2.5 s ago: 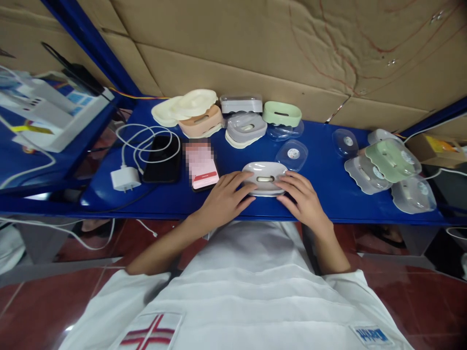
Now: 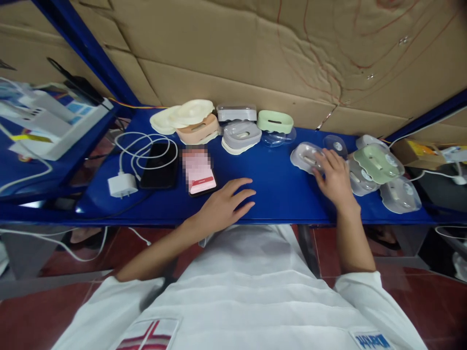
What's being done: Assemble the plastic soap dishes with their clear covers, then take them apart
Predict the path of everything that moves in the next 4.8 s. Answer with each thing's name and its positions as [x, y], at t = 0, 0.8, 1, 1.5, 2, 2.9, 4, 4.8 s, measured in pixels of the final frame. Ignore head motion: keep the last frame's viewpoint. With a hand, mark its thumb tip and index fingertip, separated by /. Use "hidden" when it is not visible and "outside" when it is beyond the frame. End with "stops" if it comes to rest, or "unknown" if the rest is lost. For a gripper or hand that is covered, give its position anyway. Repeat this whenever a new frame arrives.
grey slotted soap tray: [308, 159] [319, 151] stops
clear soap dish cover: [309, 156] [320, 147] stops
grey slotted soap tray: [242, 133] [247, 139] [246, 141] [249, 157] [246, 166] [248, 163] [251, 166] [297, 131]
cream soap dish base: [235, 150] [244, 156] [244, 157] [248, 176] [247, 182] [250, 177] hidden hidden
clear soap dish cover: [279, 137] [279, 137] [279, 137] [279, 137] [279, 137] [281, 146] [251, 160] [298, 126]
left hand: [251, 202]/[255, 193] [237, 146]/[239, 142] [236, 144]/[238, 140] [237, 164]/[241, 163] [237, 182]/[237, 174] [239, 177]/[237, 175] [239, 175]/[242, 159] [243, 164]/[246, 150]
right hand: [312, 170]/[311, 155] [262, 166]/[252, 158] [256, 173]/[245, 163] [261, 182]/[256, 159] [257, 183]/[250, 173] [274, 153]/[284, 140] [260, 178]/[250, 160] [296, 148]/[301, 125]

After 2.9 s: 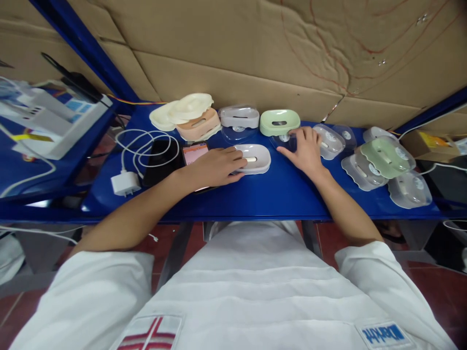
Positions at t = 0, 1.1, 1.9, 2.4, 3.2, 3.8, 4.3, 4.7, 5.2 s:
grey slotted soap tray: [250, 158] [253, 162] [302, 124] [342, 123] [320, 129] [317, 130] stops
clear soap dish cover: [285, 140] [253, 155] [302, 118] [343, 118] [321, 125] [317, 126] stops
green slotted soap tray: [279, 122] [279, 122] [279, 122] [279, 122] [279, 122] [274, 146] [260, 163] stops
clear soap dish cover: [347, 137] [347, 137] [347, 137] hidden hidden [342, 134] [339, 134] [340, 121] [327, 127]
left hand: [242, 174]/[239, 171] [242, 171]/[245, 154] [245, 160]/[248, 146] [246, 167]/[245, 162] [245, 168]/[245, 163] [262, 164]/[271, 153] [248, 170]/[250, 169] [237, 152]/[240, 139] [220, 126]/[215, 111]
right hand: [277, 147]/[287, 134] [263, 174]/[252, 155] [300, 142]/[306, 117] [336, 130]/[345, 113] [330, 131]/[329, 126] [338, 141]/[342, 130] [335, 138]/[340, 133] [357, 114]/[351, 114] [249, 135]/[243, 123]

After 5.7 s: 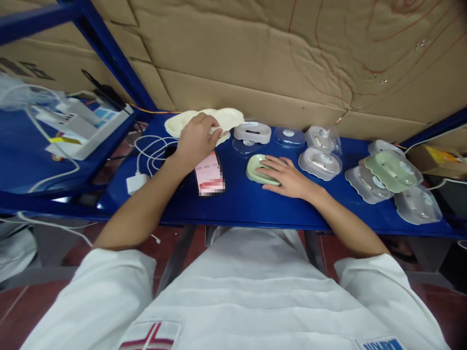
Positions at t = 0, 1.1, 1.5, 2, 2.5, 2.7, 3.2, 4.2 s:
cream soap dish base: [225, 119] [257, 181] [259, 182] [262, 182] hidden hidden hidden hidden
clear soap dish cover: [250, 122] [250, 122] [250, 122] [253, 121] [261, 165] [259, 169] [257, 167] [260, 170]
left hand: [224, 128]/[219, 129] [248, 178]/[254, 174] [249, 182]/[255, 177] [250, 181]/[253, 178] [250, 182]/[258, 158] [250, 183]/[257, 162] [250, 184]/[260, 158] [252, 189]/[260, 159]
right hand: [264, 183]/[257, 169] [260, 182]/[252, 173] [263, 168]/[253, 162] [262, 115]/[262, 116] [274, 169]/[267, 159] [265, 187]/[257, 161] [259, 188]/[258, 157] [265, 189]/[259, 159]

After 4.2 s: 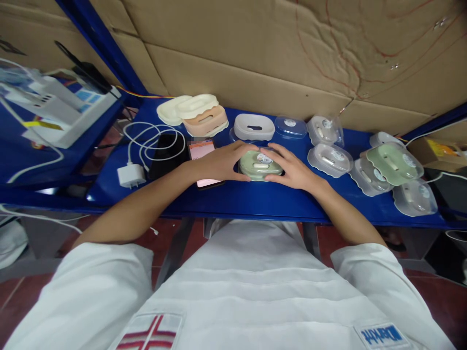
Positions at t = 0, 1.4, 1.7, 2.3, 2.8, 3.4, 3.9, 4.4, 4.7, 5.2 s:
green slotted soap tray: [260, 166] [256, 117] stops
clear soap dish cover: [260, 161] [257, 112] stops
grey slotted soap tray: [254, 127] [267, 158] [262, 149] [265, 144] [296, 125] [265, 168] stops
cream soap dish base: [198, 104] [198, 104] [198, 104] [197, 101] [265, 166] [261, 183] [257, 178] hidden hidden hidden
left hand: [251, 181]/[260, 150] [249, 166]/[252, 159] [253, 160]/[252, 150] [201, 110]/[198, 114] [251, 172]/[251, 171] [254, 180]/[261, 174] [251, 176]/[255, 172] [228, 131]/[230, 127] [250, 163]/[251, 158] [250, 175]/[256, 164]
right hand: [265, 181]/[259, 150] [253, 129]/[261, 102] [266, 147]/[258, 135] [263, 160]/[257, 151] [289, 143]/[292, 128] [263, 189]/[256, 174] [263, 180]/[255, 171] [277, 160]/[265, 150] [291, 137]/[292, 122] [285, 137]/[287, 120]

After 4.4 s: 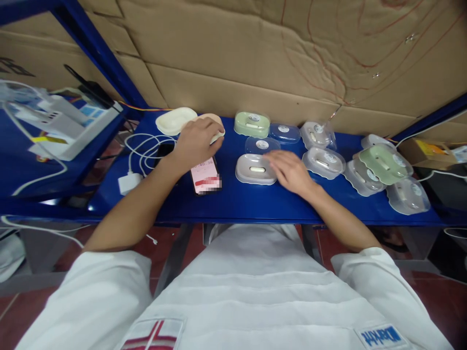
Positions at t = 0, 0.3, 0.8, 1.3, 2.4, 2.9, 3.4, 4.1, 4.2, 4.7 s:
grey slotted soap tray: [257, 169] [259, 169] [257, 166] [254, 170] [256, 169] [257, 168] [287, 136] stops
clear soap dish cover: [285, 132] [283, 133] [282, 131] [255, 164] [255, 163] [256, 163] [287, 131] stops
left hand: [224, 139]/[226, 136] [245, 168]/[247, 163] [246, 180]/[252, 169] [247, 179]/[253, 161] [226, 146]/[223, 143] [219, 153]/[210, 146] [208, 145]/[207, 143] [220, 160]/[221, 152] [219, 161]/[221, 152] [226, 156]/[224, 150]
right hand: [271, 164]/[260, 156] [285, 142]/[285, 128] [279, 142]/[280, 127] [260, 180]/[250, 162] [258, 186]/[251, 166] [259, 185]/[251, 166] [283, 147]/[290, 126] [282, 143]/[287, 128] [281, 142]/[286, 127] [302, 134]/[298, 129]

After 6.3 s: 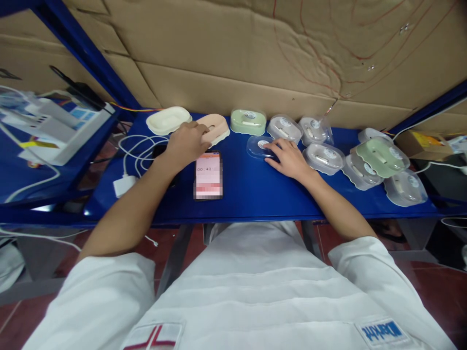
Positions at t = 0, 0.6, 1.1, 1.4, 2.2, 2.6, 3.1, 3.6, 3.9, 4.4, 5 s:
clear soap dish cover: [326, 129] [326, 129] [326, 129] [326, 129] [326, 129] [326, 129] [326, 129] [327, 128] [277, 145] [254, 166] [253, 162]
peach slotted soap tray: [212, 128] [229, 131] [267, 133] [269, 135] [262, 156] [257, 169] [258, 170] [259, 168] [257, 167] [253, 172] [253, 169]
cream soap dish base: [217, 139] [228, 144] [225, 136] [228, 132] [263, 181] [259, 185] [261, 185] [262, 184] [260, 183] hidden hidden
left hand: [211, 144]/[211, 134] [221, 138]/[224, 135] [225, 147]/[224, 140] [228, 145]/[227, 145] [252, 187]/[254, 181] [245, 181]/[248, 175] [246, 181]/[247, 179] [246, 181]/[247, 180] [246, 177]/[252, 164] [246, 178]/[252, 166] [242, 174]/[249, 163]
right hand: [266, 158]/[264, 146] [261, 156]/[257, 135] [267, 150]/[268, 141] [269, 148]/[270, 138] [266, 172]/[263, 160] [262, 191]/[256, 174] [294, 149]/[288, 140] [323, 116]/[327, 121] [280, 157]/[283, 129] [259, 187]/[249, 163] [262, 179]/[253, 154]

